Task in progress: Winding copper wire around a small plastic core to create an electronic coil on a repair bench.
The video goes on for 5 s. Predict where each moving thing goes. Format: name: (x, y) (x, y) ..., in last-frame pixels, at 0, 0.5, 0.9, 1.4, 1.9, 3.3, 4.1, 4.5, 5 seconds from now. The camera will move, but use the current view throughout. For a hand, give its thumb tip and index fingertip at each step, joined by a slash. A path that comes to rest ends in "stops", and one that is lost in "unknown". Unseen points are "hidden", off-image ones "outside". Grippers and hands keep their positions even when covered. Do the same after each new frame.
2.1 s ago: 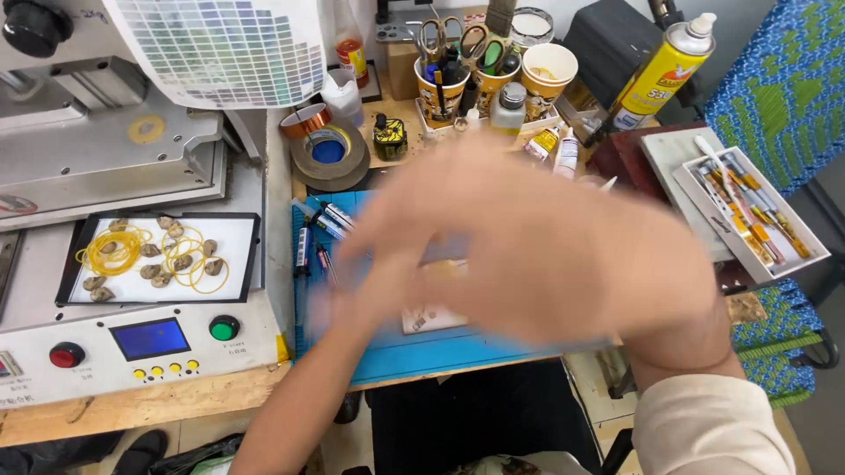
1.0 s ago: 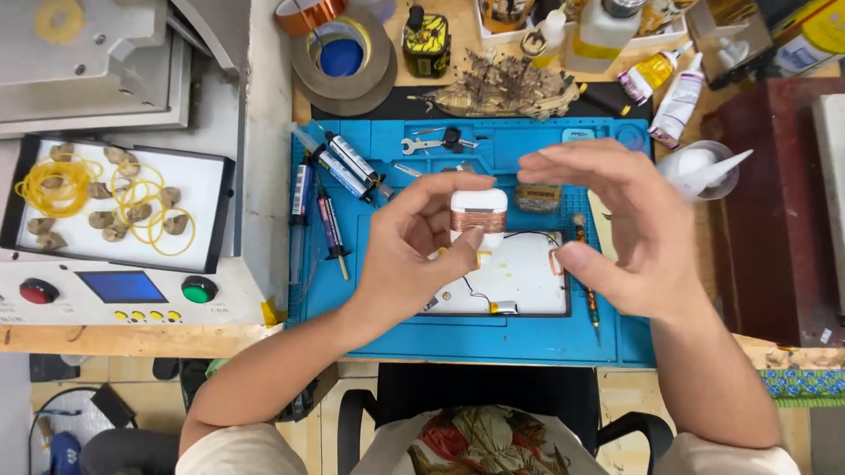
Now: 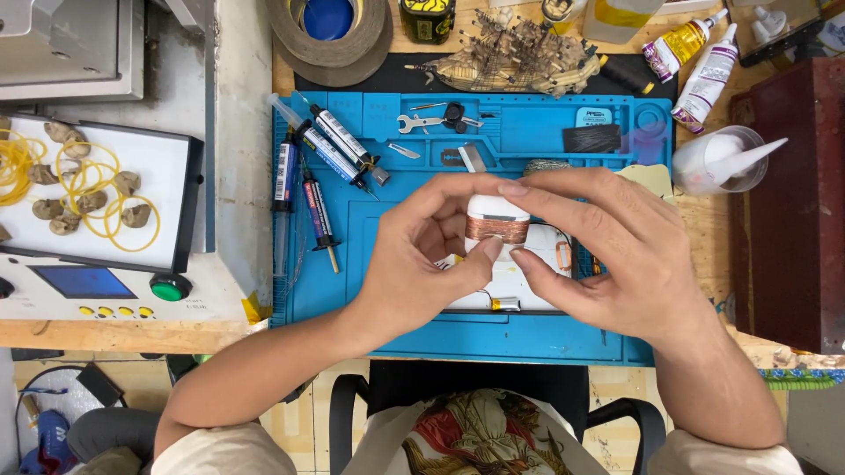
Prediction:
right hand: (512, 243)/(511, 194) (524, 242)/(524, 189) (521, 249)/(528, 201) (520, 244)/(523, 207) (520, 239)/(526, 208) (518, 233)/(523, 211) (520, 234)/(525, 212) (520, 233)/(523, 209) (523, 238)/(529, 213)

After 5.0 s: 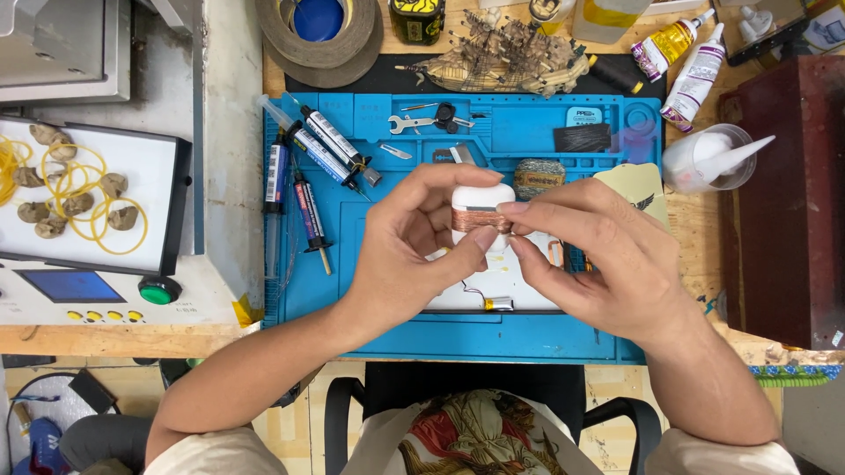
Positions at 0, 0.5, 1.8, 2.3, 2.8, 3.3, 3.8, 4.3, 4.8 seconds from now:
white earbud case wound with copper wire: (482, 216) (471, 185) (487, 197) (484, 195) (499, 214) (486, 233) (453, 207) (458, 225) (457, 226)
craft knife with orange and black patterned handle: (587, 264) (587, 264) outside (741, 251) (739, 243) outside (661, 330) (579, 347) (580, 346)
left hand: (492, 235)/(491, 185) (476, 198)/(478, 137) (494, 209)/(488, 151) (492, 207)/(484, 151) (506, 231)/(500, 163) (476, 254)/(496, 177) (456, 239)/(456, 158) (462, 248)/(467, 186) (462, 249)/(468, 189)
right hand: (511, 235)/(516, 210) outside (750, 350)/(782, 348) (684, 231)/(699, 230) (677, 227)/(699, 225) outside (611, 318)/(602, 280) (551, 349)/(546, 293) (542, 342)/(544, 290)

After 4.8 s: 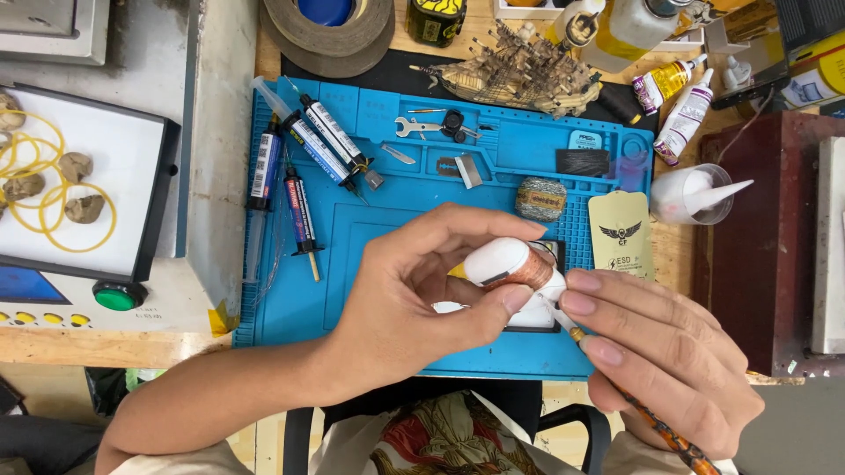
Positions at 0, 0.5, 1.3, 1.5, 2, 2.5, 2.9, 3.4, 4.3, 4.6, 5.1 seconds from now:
white earbud case wound with copper wire: (518, 270) (516, 269) (515, 266) (513, 264) (509, 262) (506, 261) (505, 257) (506, 257) (506, 254) stops
craft knife with orange and black patterned handle: (642, 406) (638, 405) (633, 398) (631, 394) (626, 392) (625, 396) (622, 391) (623, 392) (633, 391) (634, 389) (639, 385)
left hand: (523, 295)/(533, 232) (525, 295)/(532, 232) (524, 289)/(532, 232) (524, 286)/(528, 230) (520, 284)/(526, 229) (517, 281)/(521, 227) (517, 277)/(521, 225) (517, 280)/(523, 222) (516, 276)/(521, 220) (514, 271)/(519, 218) (512, 265)/(520, 216)
right hand: (592, 395)/(596, 340) (583, 394)/(590, 334) (582, 388)/(586, 332) (582, 383)/(585, 329) (572, 377)/(578, 325) (569, 376)/(572, 324) (569, 372)/(570, 321) (568, 366)/(571, 321) (573, 366)/(574, 314) (579, 365)/(573, 310) (576, 361)/(570, 305)

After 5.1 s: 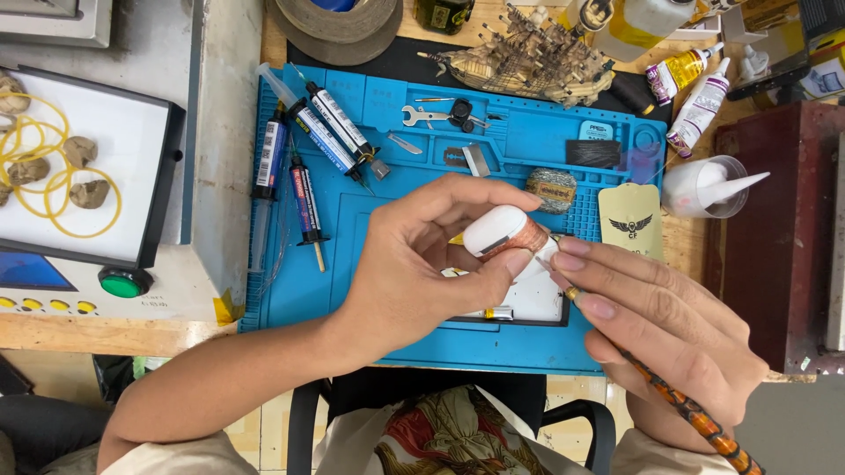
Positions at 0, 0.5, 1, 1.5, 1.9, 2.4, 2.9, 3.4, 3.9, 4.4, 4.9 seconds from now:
white earbud case wound with copper wire: (511, 237) (510, 238) (517, 233) (520, 232) (524, 233) (518, 236) (515, 236) (501, 199) (494, 198) (491, 194) (503, 199)
craft knife with orange and black patterned handle: (650, 377) (646, 376) (653, 373) (654, 372) (661, 374) (651, 382) (652, 382) outside (766, 349) outside (732, 329)
left hand: (520, 254)/(528, 204) (523, 256)/(531, 206) (523, 255)/(536, 189) (523, 258)/(538, 188) (519, 260)/(537, 187) (528, 260)/(539, 197) (527, 255)/(539, 197) (512, 207)/(522, 158) (510, 207)/(513, 157) (509, 203)/(506, 148) (530, 208)/(524, 148)
right hand: (584, 353)/(580, 295) (582, 349)/(579, 293) (584, 344)/(585, 291) (587, 343)/(588, 290) (596, 343)/(593, 290) (584, 345)/(588, 296) (578, 343)/(585, 297) (817, 257)/(755, 216) (708, 334)/(672, 363) outside/(821, 376) (734, 377)/(642, 233)

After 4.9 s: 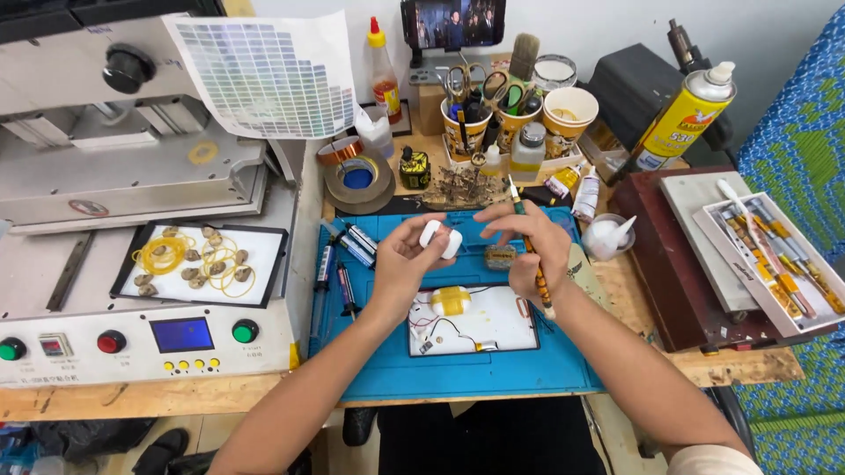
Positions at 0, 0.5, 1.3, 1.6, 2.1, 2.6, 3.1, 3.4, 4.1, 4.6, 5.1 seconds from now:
white earbud case wound with copper wire: (440, 239) (447, 246) (444, 251) (447, 261) (446, 260) (445, 261) (446, 264) (447, 268) stops
craft knife with orange and black patterned handle: (531, 251) (570, 227) (522, 238) (519, 247) stops
left hand: (451, 238)/(445, 215) (456, 246)/(451, 222) (449, 253)/(442, 222) (457, 269)/(451, 235) (456, 268)/(451, 239) (457, 271)/(449, 242) (458, 277)/(449, 246) (459, 283)/(448, 251) (461, 289)/(450, 254) stops
right hand: (523, 261)/(487, 226) (580, 217)/(531, 203) (473, 238)/(470, 202) (467, 261)/(464, 211) (468, 256)/(470, 207) (470, 257)/(473, 210) (474, 264)/(477, 220) (477, 268)/(482, 224) (477, 270)/(481, 231) stops

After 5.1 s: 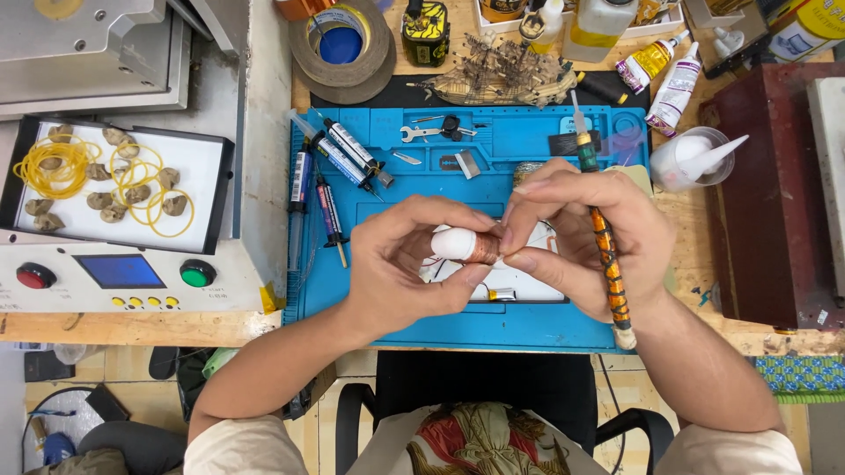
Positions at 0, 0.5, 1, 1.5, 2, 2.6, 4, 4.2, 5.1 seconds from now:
white earbud case wound with copper wire: (471, 245) (470, 244) (469, 243) (468, 240) (460, 206) (474, 203) (464, 228) (465, 237) (467, 243)
craft knife with orange and black patterned handle: (598, 224) (596, 222) (590, 220) (591, 219) outside (705, 275) (626, 363) (581, 361) (573, 356)
left hand: (489, 272)/(479, 223) (487, 264)/(480, 224) (487, 264)/(480, 224) (489, 263)/(480, 221) (468, 205)/(464, 185) (484, 203)/(477, 183) (478, 242)/(472, 208) (479, 258)/(473, 215) (486, 266)/(478, 225)
right hand: (514, 259)/(528, 194) (509, 256)/(524, 192) (506, 252)/(521, 186) (507, 247)/(520, 174) outside (676, 239)/(685, 225) (582, 336)/(587, 302) (537, 336)/(537, 311) (531, 324)/(535, 300)

